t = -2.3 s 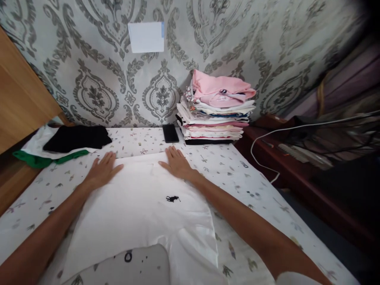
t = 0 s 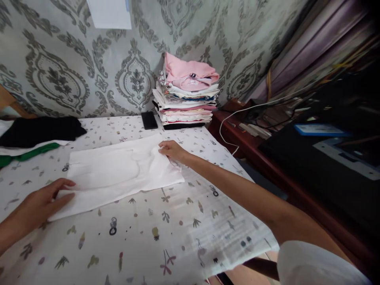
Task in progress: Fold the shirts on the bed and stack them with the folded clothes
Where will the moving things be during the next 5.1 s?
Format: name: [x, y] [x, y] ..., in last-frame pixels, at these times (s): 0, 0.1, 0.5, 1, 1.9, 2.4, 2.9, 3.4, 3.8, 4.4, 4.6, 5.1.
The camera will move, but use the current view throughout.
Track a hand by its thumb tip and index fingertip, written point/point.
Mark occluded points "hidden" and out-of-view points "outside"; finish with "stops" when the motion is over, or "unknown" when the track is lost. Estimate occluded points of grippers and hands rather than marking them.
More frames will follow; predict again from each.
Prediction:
white shirt with small black logo: [123, 172] [124, 172] [119, 174] [124, 171] [114, 167] [122, 173] [117, 173] [119, 170] [118, 171] [125, 171] stops
right hand: [157, 151]/[158, 149] [160, 149]/[159, 147] [181, 172]/[180, 172] [180, 181]/[182, 181] [164, 171]/[159, 162] [145, 168]/[145, 156] [145, 170]/[144, 158] [138, 170]/[138, 159] [134, 151]/[139, 141] [161, 131]/[168, 135] [160, 132]/[167, 135] [171, 140]/[176, 145]

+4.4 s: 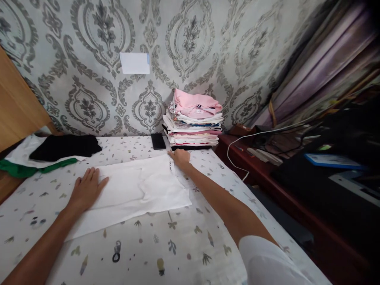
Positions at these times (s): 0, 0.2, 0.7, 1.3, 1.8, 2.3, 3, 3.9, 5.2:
left hand: [105, 178]/[97, 171] [105, 178]/[97, 170] [105, 177]/[96, 170] [106, 176]/[97, 170] [141, 216]/[148, 195] [166, 225]/[175, 199] [147, 229]/[151, 196] [150, 168]/[153, 170] [144, 163]/[147, 163]
right hand: [169, 152]/[175, 156] [168, 153]/[174, 156] [178, 161]/[183, 167] [191, 190]/[193, 203] [189, 202]/[192, 207] [194, 207]/[195, 210] [164, 191]/[162, 180] [174, 181]/[180, 182] [166, 170]/[172, 168]

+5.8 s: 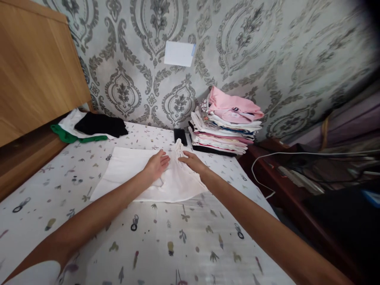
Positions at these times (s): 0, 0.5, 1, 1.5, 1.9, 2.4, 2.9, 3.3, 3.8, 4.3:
white shirt with small black logo: [151, 176] [144, 178] [142, 179] [144, 176] [139, 175] [137, 174] [116, 169] [115, 167] [117, 171] [118, 168]
left hand: [162, 150]/[167, 152] [155, 151]/[157, 151] [147, 159]/[147, 152] [143, 156]/[142, 147] [161, 163]/[158, 157] [145, 148]/[146, 154] [122, 161]/[125, 151] [113, 160]/[116, 152] [139, 159]/[144, 152] [134, 134]/[135, 135]
right hand: [177, 159]/[176, 154] [150, 161]/[151, 154] [146, 165]/[144, 157] [160, 174]/[155, 172] [161, 173]/[164, 165] [146, 166]/[147, 152] [121, 175]/[116, 167] [102, 199]/[101, 186] [97, 213]/[99, 190] [101, 214]/[101, 194]

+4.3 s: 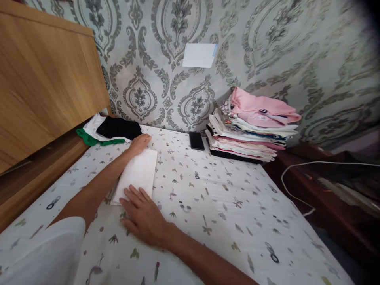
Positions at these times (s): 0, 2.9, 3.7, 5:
white shirt with small black logo: [138, 174] [276, 100] stops
black shirt: [119, 128] [123, 126] [173, 154] hidden
left hand: [151, 138]/[151, 139] [126, 133]/[128, 132] [204, 97]/[199, 99] [362, 192]/outside
right hand: [123, 220]/[121, 199] [238, 106]/[237, 102] [177, 116]/[179, 116] unknown

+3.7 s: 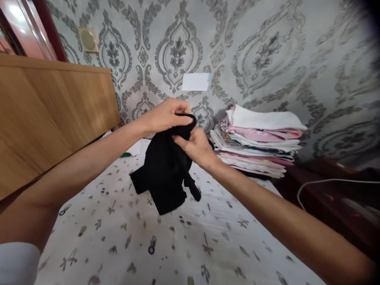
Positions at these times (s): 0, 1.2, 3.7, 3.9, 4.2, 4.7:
black shirt: [166, 168] hidden [180, 227] [173, 231] [170, 233] [171, 226]
left hand: [191, 122]/[186, 123] [317, 204]/[359, 180] [112, 205]/[113, 195] unknown

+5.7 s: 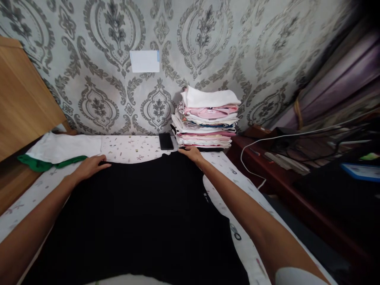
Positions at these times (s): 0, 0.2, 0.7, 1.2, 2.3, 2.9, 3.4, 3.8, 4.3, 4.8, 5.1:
black shirt: [142, 218] [142, 216] [147, 216] [147, 216] [135, 215] [134, 229] [131, 223] [137, 227] [136, 230] stops
left hand: [110, 164]/[105, 164] [100, 162]/[98, 163] [140, 184]/[140, 172] [116, 181]/[112, 167] outside/[134, 273] [199, 265]/[218, 252] [198, 216]/[201, 221] [204, 259]/[211, 254] outside/[223, 260] [126, 173]/[126, 164] [105, 169]/[105, 161]
right hand: [181, 148]/[183, 152] [182, 149]/[181, 149] [156, 176]/[153, 167] [155, 183]/[154, 172] [224, 268]/[231, 262] [235, 252]/[238, 256] [238, 243]/[214, 244] outside/[227, 257] [233, 244]/[228, 230] [178, 176]/[175, 169] [188, 161]/[185, 159]

